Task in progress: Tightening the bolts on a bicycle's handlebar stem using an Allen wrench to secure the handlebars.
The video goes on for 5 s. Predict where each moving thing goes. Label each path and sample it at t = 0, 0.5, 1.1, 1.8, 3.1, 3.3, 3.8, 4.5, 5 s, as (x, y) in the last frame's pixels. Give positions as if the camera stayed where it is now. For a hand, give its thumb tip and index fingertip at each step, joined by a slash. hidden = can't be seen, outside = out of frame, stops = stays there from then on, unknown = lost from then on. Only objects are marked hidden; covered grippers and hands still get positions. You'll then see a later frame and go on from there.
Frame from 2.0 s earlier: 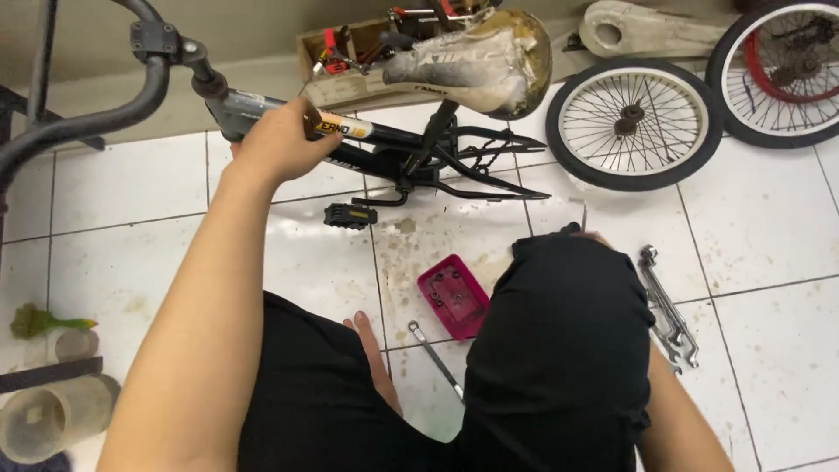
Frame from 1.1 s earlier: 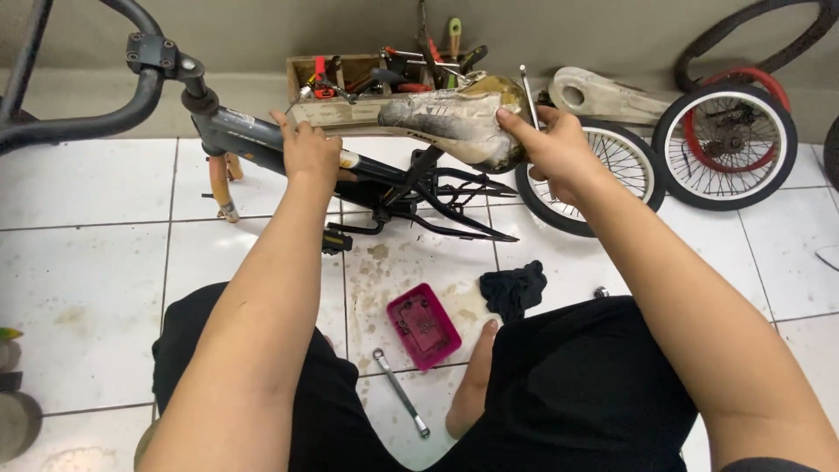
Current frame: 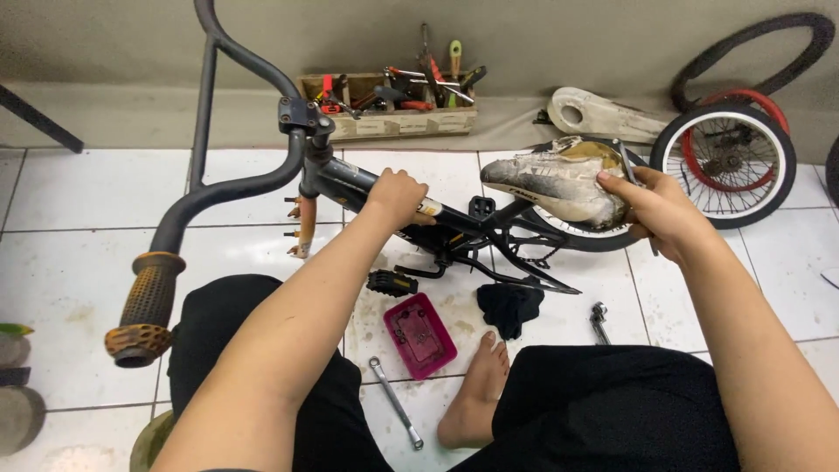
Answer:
black bicycle frame with handlebars and saddle: (443, 220) (436, 220) (425, 224) (419, 227) (396, 216) (396, 218) (395, 217) (407, 216) (402, 214)
silver Allen wrench: (625, 163) (617, 158) (450, 116) (365, 132) (350, 130) (355, 130) (352, 126) (345, 128) (342, 127)
left hand: (430, 224)/(406, 201) (412, 211)/(390, 224) (256, 118)/(221, 107) (165, 107)/(223, 114) (189, 108)/(214, 104) (191, 107)/(214, 104) (194, 106)/(215, 101) (197, 111)/(220, 106) (198, 112)/(219, 105)
right hand: (604, 175)/(629, 175) (600, 165)/(626, 157) (467, 114)/(471, 111) (384, 143)/(371, 132) (366, 149)/(347, 123) (369, 149)/(349, 121) (363, 138)/(342, 109) (350, 131)/(341, 121) (343, 134)/(340, 123)

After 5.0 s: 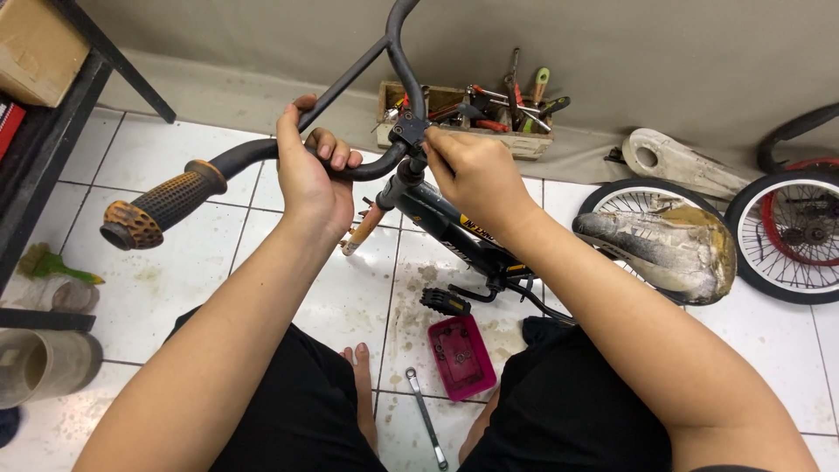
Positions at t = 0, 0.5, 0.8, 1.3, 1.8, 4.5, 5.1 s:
black bicycle frame with handlebars and saddle: (469, 236) (481, 241) (479, 240) (476, 237) (478, 242) (466, 181) (431, 153)
silver Allen wrench: (427, 139) (432, 138) (436, 136) (438, 137) (455, 185) (576, 365) (576, 365)
left hand: (290, 105)/(310, 100) (288, 108)/(308, 103) (292, 102)/(314, 98) (289, 100)/(314, 93) (291, 105)/(317, 96) (369, 237)/(371, 230) (384, 284)/(385, 275)
right hand: (427, 146)/(426, 135) (437, 143)/(432, 131) (437, 146)/(429, 134) (437, 143)/(434, 128) (461, 179)/(429, 158) (671, 370)/(672, 375) (671, 352)/(674, 352)

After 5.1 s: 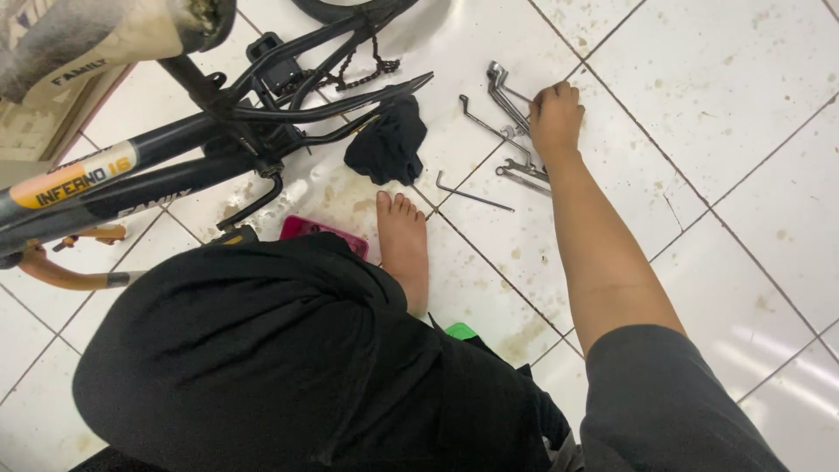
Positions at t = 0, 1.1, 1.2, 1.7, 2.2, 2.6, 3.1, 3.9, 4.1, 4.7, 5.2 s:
black bicycle frame with handlebars and saddle: (98, 181) outside (3, 390) (85, 421) outside (12, 432) (30, 408) (90, 343) (75, 350) (95, 336) (79, 347)
silver Allen wrench: (520, 96) outside outside outside outside outside outside outside outside outside outside
left hand: (231, 329)/(222, 321) outside outside outside outside outside outside outside outside outside outside
right hand: (534, 108)/(536, 105) outside outside outside outside outside outside outside outside outside outside

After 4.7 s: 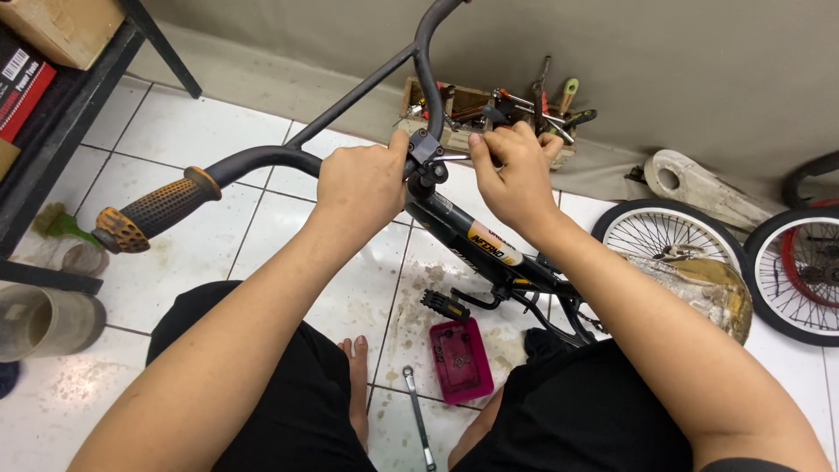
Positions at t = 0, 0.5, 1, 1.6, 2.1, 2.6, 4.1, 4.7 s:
silver Allen wrench: (455, 159) (450, 157) (448, 152) (446, 151) (447, 160) (444, 164) (431, 186) (457, 178)
left hand: (400, 169)/(388, 147) (395, 170)/(385, 153) (390, 174)/(382, 159) (386, 175)/(379, 161) (394, 166)/(380, 148) (392, 169)/(374, 174) (221, 179)/(176, 178) (238, 244)/(263, 258)
right hand: (471, 133)/(484, 169) (458, 134)/(479, 168) (457, 131)/(480, 165) (458, 132)/(480, 167) (456, 165)/(475, 177) (456, 168)/(474, 202) (438, 185)/(451, 218) (437, 179)/(481, 195)

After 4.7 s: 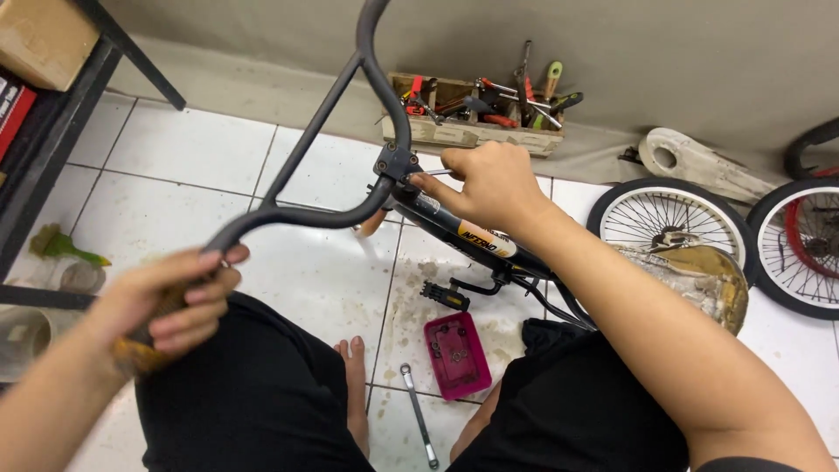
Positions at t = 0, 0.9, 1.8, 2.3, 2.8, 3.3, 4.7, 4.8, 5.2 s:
black bicycle frame with handlebars and saddle: (480, 245) (473, 249) (457, 249) (458, 250) (472, 251) (472, 249) (458, 245) (455, 249) (427, 244)
silver Allen wrench: (440, 172) (436, 181) (440, 189) (432, 185) (424, 187) (414, 193) (395, 190) (393, 190) (391, 200)
left hand: (220, 253)/(248, 265) (253, 338)/(277, 311) (307, 358)/(321, 329) (319, 359)/(326, 343) (298, 350)/(311, 354) (272, 358)/(288, 359) (207, 335)/(237, 288) (206, 328)/(237, 270) (204, 339)/(237, 280)
right hand: (419, 174)/(467, 187) (413, 191)/(466, 193) (418, 186)/(456, 219) (417, 182)/(442, 193) (418, 181)/(452, 197) (403, 196)/(446, 202) (402, 192)/(435, 225) (401, 194)/(432, 228) (398, 206)/(436, 247)

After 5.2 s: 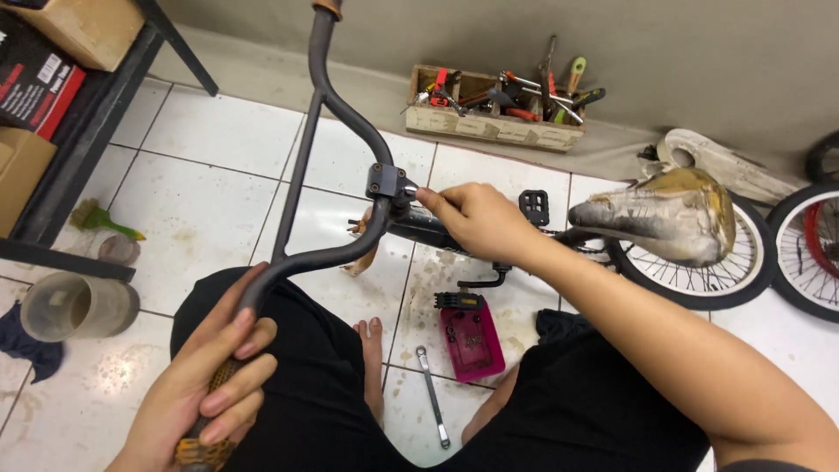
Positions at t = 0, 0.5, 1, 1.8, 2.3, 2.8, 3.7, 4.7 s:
black bicycle frame with handlebars and saddle: (448, 236) (500, 239) (464, 243) (465, 240) (460, 241) (481, 243) (473, 260) (470, 257)
silver Allen wrench: (414, 193) (419, 205) (423, 203) (420, 199) (412, 193) (428, 193) (393, 212) (412, 192)
left hand: (238, 314)/(268, 262) (272, 339)/(283, 280) (244, 338)/(271, 284) (227, 332)/(269, 276) (221, 336)/(266, 274) (222, 341)/(261, 281) (245, 273)/(208, 214) (303, 153)/(310, 176)
right hand: (421, 199)/(456, 240) (427, 210)/(434, 248) (433, 201)/(477, 244) (428, 202)/(448, 228) (422, 193)/(452, 221) (427, 196)/(449, 198) (410, 209)/(410, 208) (425, 189)/(413, 182)

